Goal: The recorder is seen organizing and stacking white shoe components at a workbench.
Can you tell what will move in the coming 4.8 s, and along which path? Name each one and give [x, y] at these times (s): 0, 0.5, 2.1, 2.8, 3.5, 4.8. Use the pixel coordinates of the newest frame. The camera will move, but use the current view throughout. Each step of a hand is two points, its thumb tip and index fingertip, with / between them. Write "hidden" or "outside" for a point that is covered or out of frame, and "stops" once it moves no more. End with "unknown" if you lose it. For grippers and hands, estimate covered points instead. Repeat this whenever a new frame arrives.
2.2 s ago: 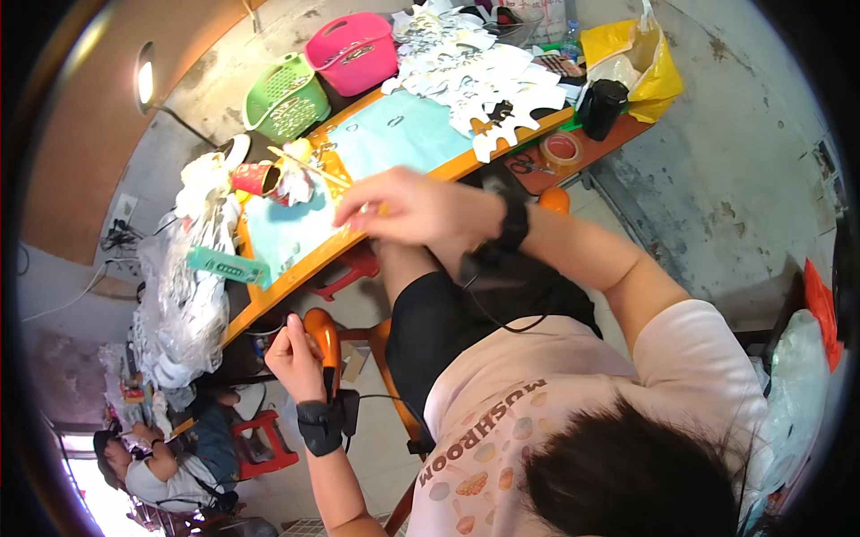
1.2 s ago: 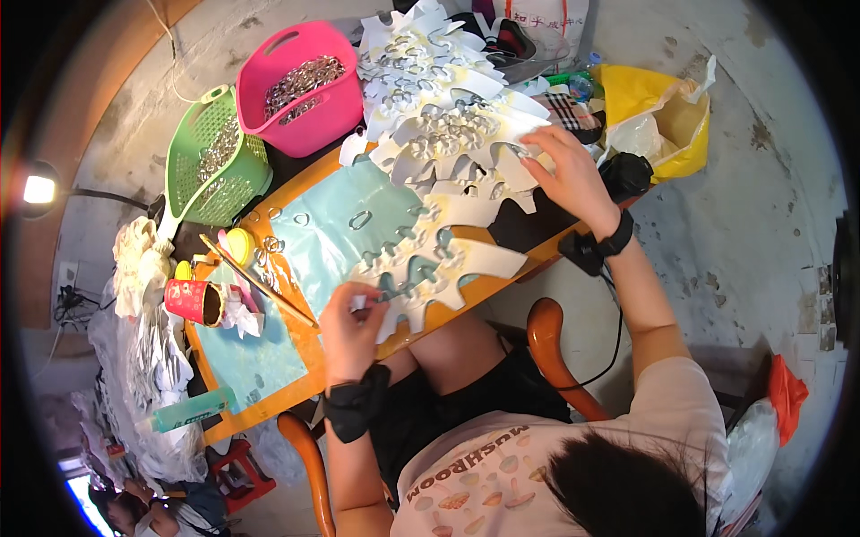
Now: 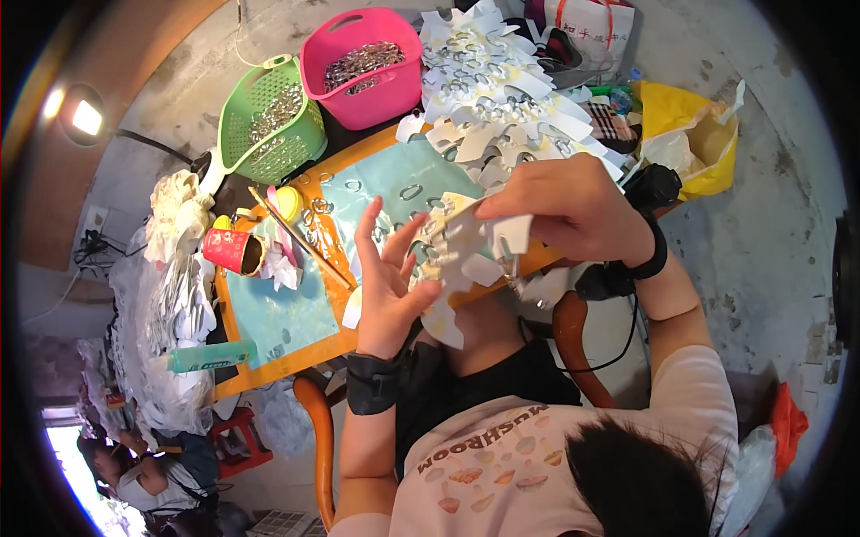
white shoe piece with metal rings: [460, 242] [418, 229] [433, 241] [431, 240] hidden hidden
white shoe piece with metal rings: hidden hidden [537, 144] [537, 136] [470, 223] hidden
left hand: [440, 280]/[378, 200] [361, 267]/[362, 252] [404, 277]/[403, 231] [376, 289]/[363, 258] [403, 255]/[416, 205] [480, 182]/[446, 120]
right hand: [520, 224]/[484, 211] [472, 194]/[449, 173] [498, 252]/[469, 220] [569, 131]/[559, 121] [549, 121]/[535, 110] [472, 116]/[462, 138]

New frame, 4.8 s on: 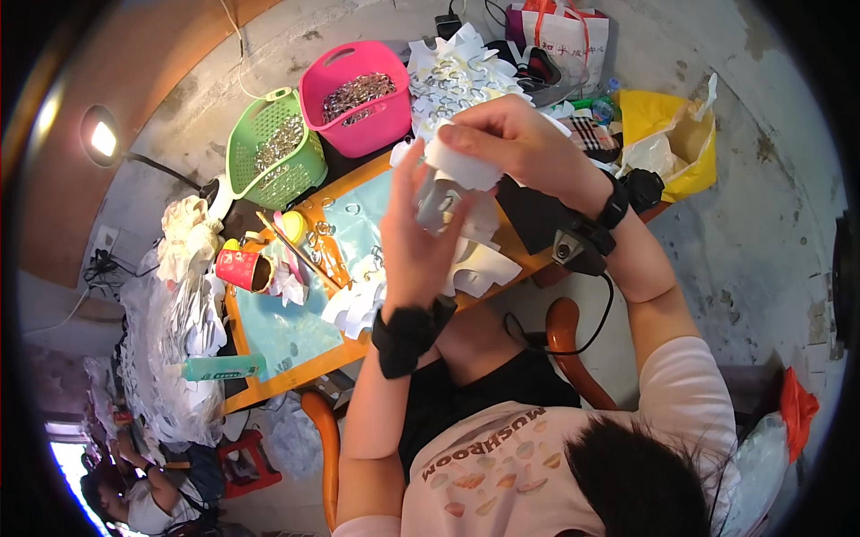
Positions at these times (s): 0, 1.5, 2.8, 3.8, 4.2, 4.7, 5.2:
white shoe piece with metal rings: [457, 172] [264, 206] hidden hidden hidden hidden hidden
white shoe piece with metal rings: hidden [522, 173] [449, 231] hidden hidden hidden hidden
white shoe piece with metal rings: hidden hidden [514, 152] [435, 254] [435, 254] hidden hidden
white shoe piece with metal rings: hidden hidden hidden [479, 105] [372, 130] [438, 252] hidden
white shoe piece with metal rings: hidden hidden hidden hidden [491, 135] [422, 143] [430, 238]
left hand: [460, 199]/[426, 146] [285, 209]/[288, 204] [418, 233]/[402, 201] [421, 285]/[380, 239] [381, 155]/[369, 111] [396, 251]/[337, 191] [432, 306]/[429, 247]
right hand: [444, 141]/[440, 161] [534, 151]/[511, 140] [536, 154]/[529, 152] [491, 104]/[492, 97] [507, 148]/[509, 132] [460, 139]/[448, 119] [480, 112]/[487, 107]

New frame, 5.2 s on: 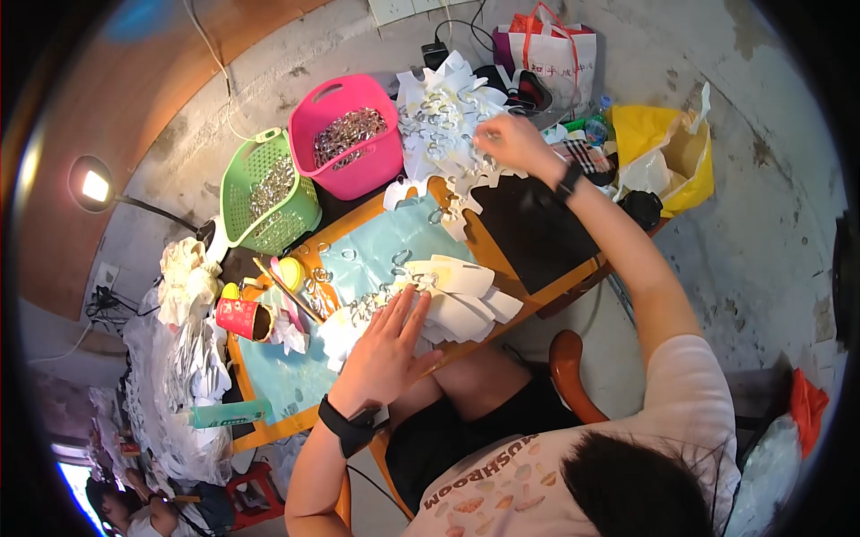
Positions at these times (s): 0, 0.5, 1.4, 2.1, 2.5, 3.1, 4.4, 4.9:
white shoe piece with metal rings: [450, 141] [429, 135] [414, 173] [432, 308] [432, 308] hidden hidden hidden
white shoe piece with metal rings: hidden hidden hidden [513, 115] [357, 268] [387, 240] hidden hidden
white shoe piece with metal rings: hidden hidden hidden [476, 175] [453, 196] [441, 231] [446, 306] hidden
white shoe piece with metal rings: hidden hidden hidden hidden hidden hidden [419, 175] [419, 246]
left hand: [433, 352]/[427, 294] [422, 239]/[411, 223] [388, 170]/[392, 146] [354, 318]/[322, 300] [363, 273]/[361, 251] [375, 233]/[396, 220] [444, 326]/[415, 278] [466, 336]/[445, 287]
right hand: [472, 148]/[478, 142] [453, 128]/[445, 106] [461, 163]/[441, 133] [523, 113]/[509, 108] [438, 204]/[430, 185] [427, 197]/[414, 187] [442, 185]/[411, 161] [415, 204]/[403, 181]

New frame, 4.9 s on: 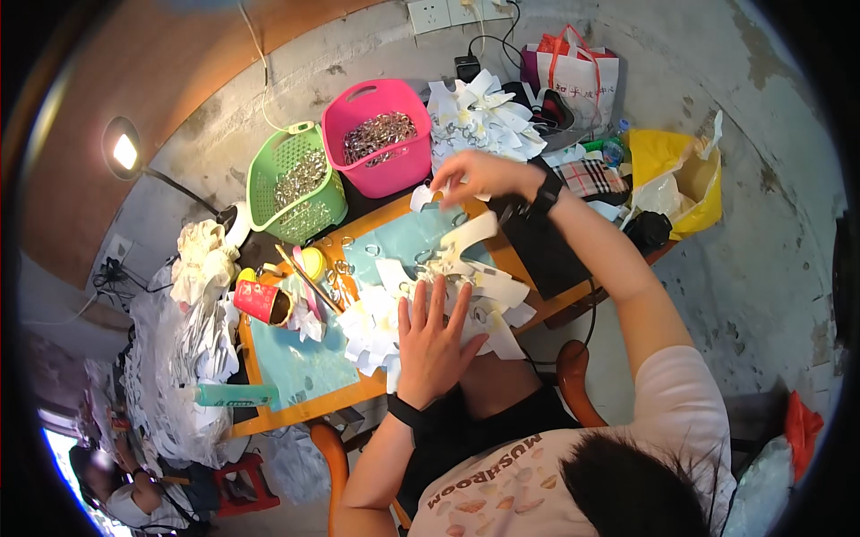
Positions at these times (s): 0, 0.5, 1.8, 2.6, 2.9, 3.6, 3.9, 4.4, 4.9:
white shoe piece with metal rings: hidden [482, 129] [381, 214] [428, 289] [428, 289] hidden hidden hidden hidden
white shoe piece with metal rings: hidden hidden hidden [462, 126] [473, 132] [446, 305] [456, 309] stops
left hand: [482, 336]/[467, 287] [476, 334]/[455, 293] [376, 238]/[343, 227] [413, 315]/[352, 294] [420, 302]/[387, 265] [443, 326]/[419, 258] [450, 324]/[423, 268] [457, 327]/[431, 272] [456, 325]/[434, 277]
right hand: [443, 207]/[433, 184] [490, 124]/[489, 113] [450, 193]/[423, 192] [460, 138]/[470, 103] [499, 117]/[489, 94] [481, 142]/[459, 118] [490, 139]/[463, 124] [489, 141]/[472, 134] [513, 175]/[505, 168]

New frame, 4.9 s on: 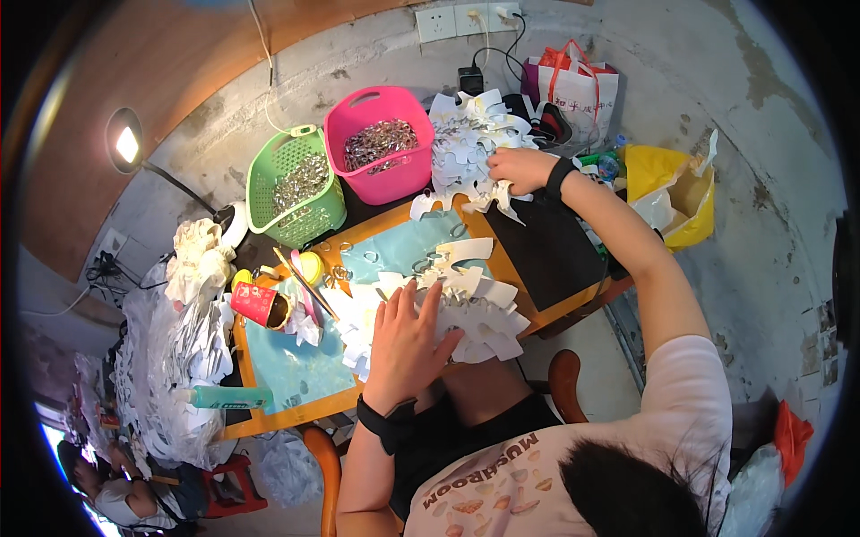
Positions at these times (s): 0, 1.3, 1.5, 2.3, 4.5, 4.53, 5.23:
white shoe piece with metal rings: hidden hidden hidden [462, 148] [379, 329] [379, 329] [359, 338]
white shoe piece with metal rings: hidden hidden hidden hidden [381, 253] [380, 251] [375, 318]
left hand: [453, 332]/[434, 285] [440, 370]/[440, 326] [442, 372]/[440, 327] [444, 371]/[439, 326] [343, 337]/[366, 297] [341, 338]/[364, 298] [375, 355]/[364, 310]
right hand: [512, 186]/[504, 179] [463, 141]/[458, 130] [479, 122]/[478, 118] [467, 154]/[464, 141] [455, 264]/[440, 255] [452, 265]/[438, 256] [422, 323]/[400, 313]

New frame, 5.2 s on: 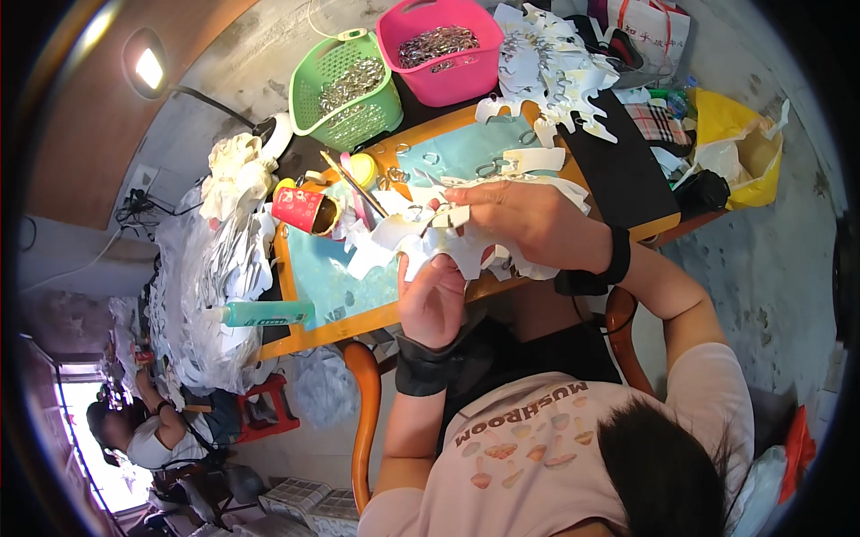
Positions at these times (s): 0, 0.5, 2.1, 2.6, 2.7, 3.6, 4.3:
white shoe piece with metal rings: [419, 242] [410, 253] [453, 234] [454, 227] [455, 227] [487, 204] [492, 214]
white shoe piece with metal rings: [441, 219] [430, 242] [468, 222] [469, 216] [470, 216] [499, 192] [501, 202]
left hand: [436, 261]/[426, 211] [449, 252]/[426, 215] [427, 246]/[411, 205] [434, 235]/[427, 190] [437, 235]/[433, 189] [446, 212]/[464, 192] [429, 242]/[385, 223]
right hand: [492, 228]/[470, 214] [483, 256]/[470, 244] [571, 176]/[569, 169] [701, 266]/[698, 264] [707, 262]/[704, 258] [564, 194]/[542, 154] [578, 88]/[577, 76]

